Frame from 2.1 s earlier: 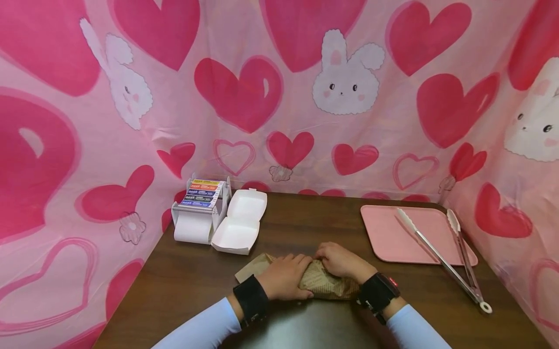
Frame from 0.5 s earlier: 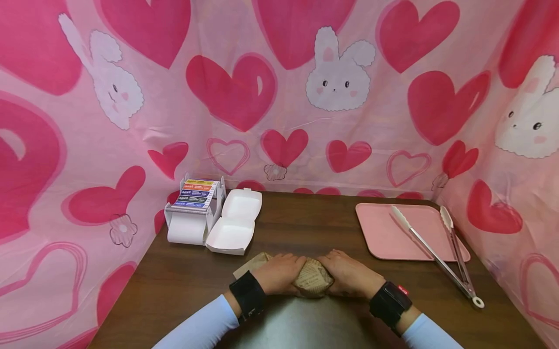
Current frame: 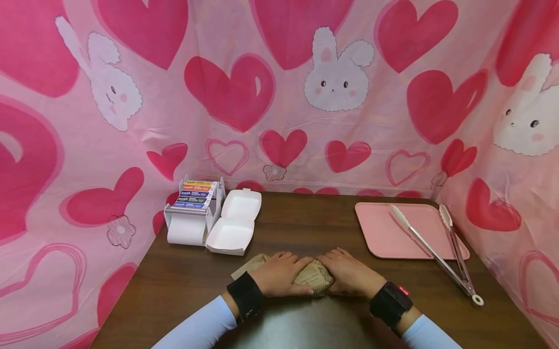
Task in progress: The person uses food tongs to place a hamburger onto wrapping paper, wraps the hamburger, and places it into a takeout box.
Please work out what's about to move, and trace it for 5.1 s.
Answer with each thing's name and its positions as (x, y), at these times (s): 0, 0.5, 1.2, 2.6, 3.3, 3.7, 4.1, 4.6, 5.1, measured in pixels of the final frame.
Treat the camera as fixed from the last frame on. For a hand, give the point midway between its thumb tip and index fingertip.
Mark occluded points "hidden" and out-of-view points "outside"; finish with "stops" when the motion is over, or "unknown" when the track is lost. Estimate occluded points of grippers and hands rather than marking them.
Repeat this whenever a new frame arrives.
right hand: (317, 278) (341, 270) (377, 279) (323, 264) (298, 278) (296, 284) (302, 288) (305, 276) (303, 279)

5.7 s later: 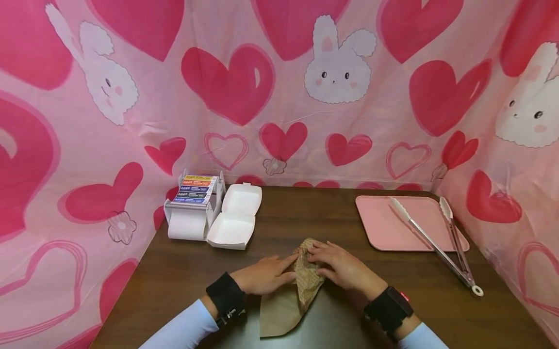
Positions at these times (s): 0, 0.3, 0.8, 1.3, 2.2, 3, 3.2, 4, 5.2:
hamburger wrapped in brown printed paper: (307, 274) (307, 271) (307, 271) (308, 270) (312, 265) (313, 259) (313, 258) (312, 256) (318, 261)
left hand: (294, 267) (284, 274) (273, 300) (277, 317) (297, 271) (312, 241) (311, 241) (304, 238) (310, 245)
right hand: (310, 270) (311, 264) (311, 264) (313, 263) (313, 263) (314, 264) (317, 266) (317, 272) (331, 260)

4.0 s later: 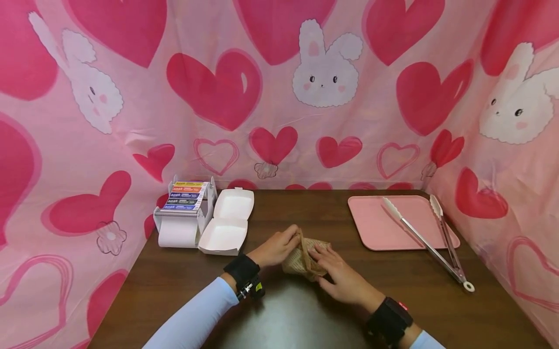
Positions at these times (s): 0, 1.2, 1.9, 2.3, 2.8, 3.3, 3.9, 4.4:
hamburger wrapped in brown printed paper: (305, 259) (311, 264) (316, 267) (316, 266) (313, 265) (311, 264) stops
left hand: (296, 241) (303, 248) (307, 264) (306, 270) (307, 275) (305, 272) (302, 272) (248, 242)
right hand: (310, 275) (324, 262) (324, 261) (322, 262) (317, 269) (312, 277) stops

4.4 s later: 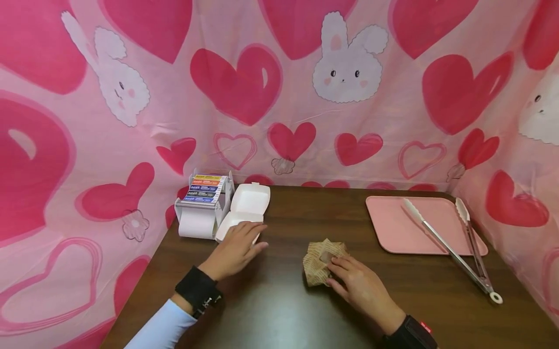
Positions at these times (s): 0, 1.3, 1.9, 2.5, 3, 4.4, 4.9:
left hand: (263, 237) (174, 226) (174, 228) (174, 231) (170, 225) (175, 203) (192, 192)

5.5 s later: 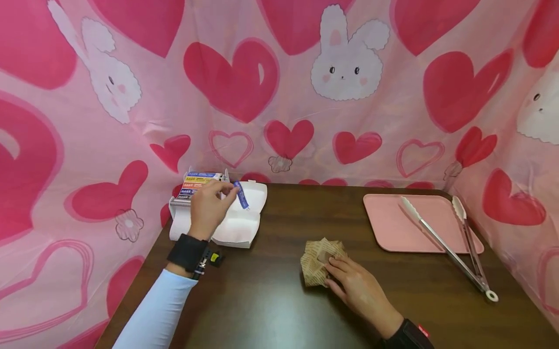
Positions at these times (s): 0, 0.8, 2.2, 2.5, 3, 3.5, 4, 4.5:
blue label sticker: (241, 195) (327, 244) (326, 247) (326, 246) (328, 246) (323, 246) stops
left hand: (232, 189) (315, 238) (311, 254) (310, 254) (317, 259) stops
right hand: (322, 276) (321, 275) (322, 275) (321, 274) (319, 270) (319, 261) stops

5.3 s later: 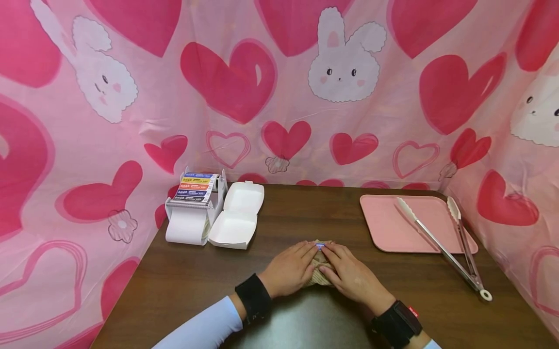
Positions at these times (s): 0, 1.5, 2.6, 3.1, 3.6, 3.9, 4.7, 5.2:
hamburger wrapped in brown printed paper: (320, 264) (314, 264) (325, 265) (335, 267) (344, 271) (351, 274) (361, 276) (362, 276)
white clamshell takeout box: (238, 215) (237, 215) (254, 223) (272, 229) (290, 235) (296, 238) (308, 241) (308, 241)
blue label sticker: (320, 246) (315, 246) (326, 247) (335, 250) (345, 253) (352, 256) (363, 258) (364, 258)
left hand: (313, 259) (234, 247) (254, 260) (273, 269) (293, 277) (303, 282) (317, 284) (317, 283)
right hand: (318, 260) (315, 266) (326, 267) (336, 269) (346, 273) (353, 276) (364, 278) (365, 278)

